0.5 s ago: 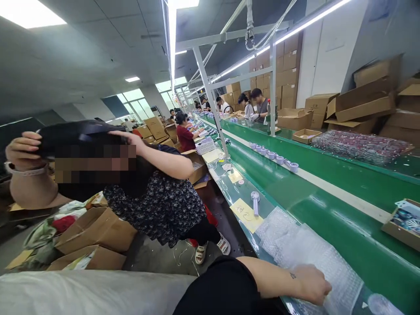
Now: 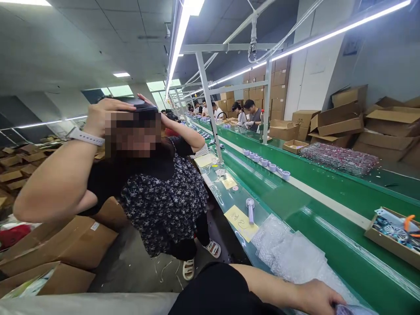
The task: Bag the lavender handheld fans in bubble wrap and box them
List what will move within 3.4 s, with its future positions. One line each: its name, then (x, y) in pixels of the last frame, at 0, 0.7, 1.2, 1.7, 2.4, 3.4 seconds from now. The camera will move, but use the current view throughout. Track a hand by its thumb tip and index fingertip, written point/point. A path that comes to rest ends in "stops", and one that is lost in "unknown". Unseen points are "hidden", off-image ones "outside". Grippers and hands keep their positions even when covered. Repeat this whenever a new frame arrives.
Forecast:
lavender handheld fan: hidden outside outside outside outside (358, 279)
clear bubble wrap bag: (322, 280) (344, 277) (366, 288) (358, 292) outside (359, 273)
left hand: outside (330, 278)/(333, 284) (339, 306)/(342, 314) outside outside (343, 262)/(337, 261)

